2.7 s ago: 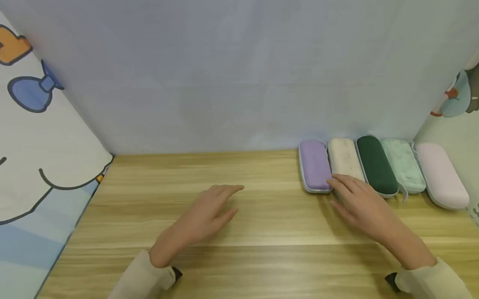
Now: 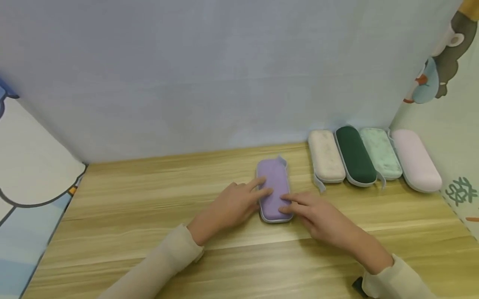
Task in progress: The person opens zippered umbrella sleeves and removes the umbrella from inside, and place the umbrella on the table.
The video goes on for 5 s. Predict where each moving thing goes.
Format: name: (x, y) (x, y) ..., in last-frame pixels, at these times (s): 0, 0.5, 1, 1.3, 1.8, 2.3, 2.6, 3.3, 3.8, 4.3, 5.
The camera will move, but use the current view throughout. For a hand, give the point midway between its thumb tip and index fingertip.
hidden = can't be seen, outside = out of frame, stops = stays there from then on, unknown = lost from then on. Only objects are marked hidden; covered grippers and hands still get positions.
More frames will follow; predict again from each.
purple zippered umbrella case: (275, 190) (258, 210) (248, 220) stops
left hand: (262, 195) (247, 213) (241, 220) (255, 228) (259, 236) (260, 237) (260, 238) (261, 238) (261, 239) (254, 227) (249, 231)
right hand: (282, 209) (269, 231) (264, 219) (257, 187) (255, 184) (259, 191) (261, 193) (255, 182) (242, 180) (246, 181) (235, 180)

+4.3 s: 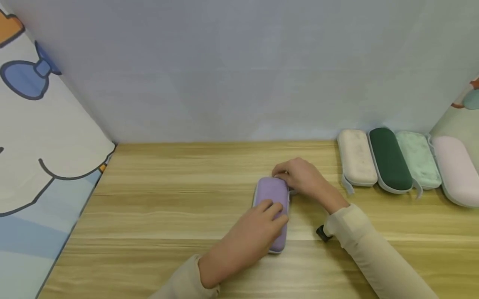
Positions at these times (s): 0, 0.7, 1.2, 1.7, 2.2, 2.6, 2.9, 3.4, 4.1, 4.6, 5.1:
purple zippered umbrella case: (271, 214) (271, 215) (271, 215) (270, 216) (264, 211) (264, 208) (264, 207) (263, 207) (260, 204) stops
left hand: (278, 223) (271, 226) (272, 225) (277, 230) (272, 224) (265, 216) (266, 215) (263, 212) (258, 206) (256, 208) (254, 208)
right hand: (269, 175) (259, 174) (253, 177) (250, 177) (261, 176) (273, 178) (276, 179) (280, 181) (282, 185) stops

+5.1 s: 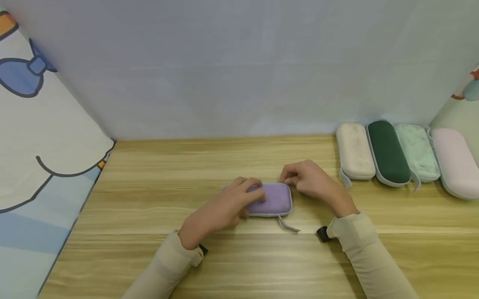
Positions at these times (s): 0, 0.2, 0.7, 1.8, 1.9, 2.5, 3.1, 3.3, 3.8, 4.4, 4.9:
purple zippered umbrella case: (257, 199) (256, 200) (256, 201) (261, 204) (261, 204) (261, 204) (258, 205) (259, 204) (259, 206) (263, 213) (264, 214)
left hand: (252, 204) (250, 204) (250, 203) (249, 205) (249, 205) (247, 202) (270, 211) (272, 211) (271, 213) (276, 224) (277, 226)
right hand: (280, 181) (280, 183) (286, 186) (270, 188) (269, 188) (273, 190) (272, 190) (272, 189) (269, 189) stops

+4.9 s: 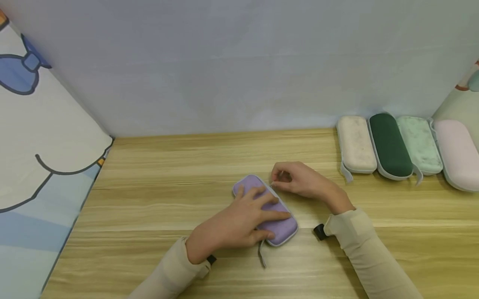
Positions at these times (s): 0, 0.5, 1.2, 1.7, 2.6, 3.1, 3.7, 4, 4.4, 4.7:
left hand: (277, 221) (278, 221) (277, 222) (277, 222) (276, 222) (276, 223) (285, 231) (285, 239) (278, 237) (269, 238)
right hand: (268, 183) (265, 180) (262, 175) (258, 172) (241, 171) (230, 178) (233, 178) (234, 178) (240, 175) (249, 173)

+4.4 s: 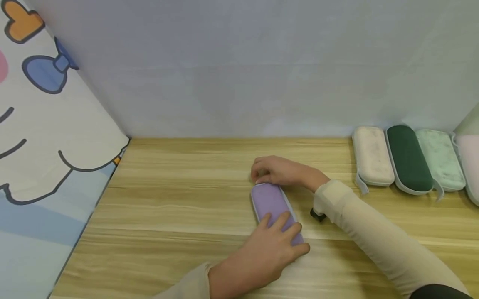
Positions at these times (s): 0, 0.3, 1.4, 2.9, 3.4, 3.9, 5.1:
purple zippered umbrella case: (277, 218) (274, 218) (263, 205) stops
left hand: (289, 245) (279, 246) (253, 211) (248, 203) stops
right hand: (251, 180) (260, 179) (289, 184) (292, 188) (282, 183) (273, 183) (252, 180)

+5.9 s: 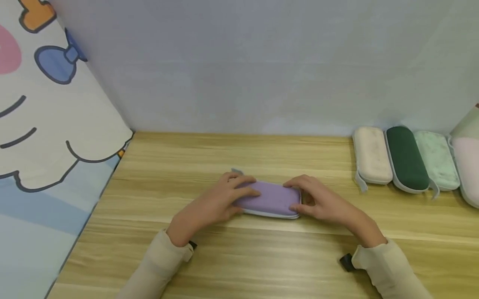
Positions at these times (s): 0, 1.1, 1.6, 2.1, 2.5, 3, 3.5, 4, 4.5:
purple zippered umbrella case: (267, 199) (271, 199) (271, 198) (272, 195) (271, 190) (271, 188) stops
left hand: (248, 200) (250, 198) (249, 188) (248, 175) (247, 161) (240, 152) (242, 155) (255, 168) (250, 161)
right hand: (281, 193) (286, 194) (288, 183) (293, 173) (299, 170) (292, 177) (292, 176) (295, 172) (291, 161)

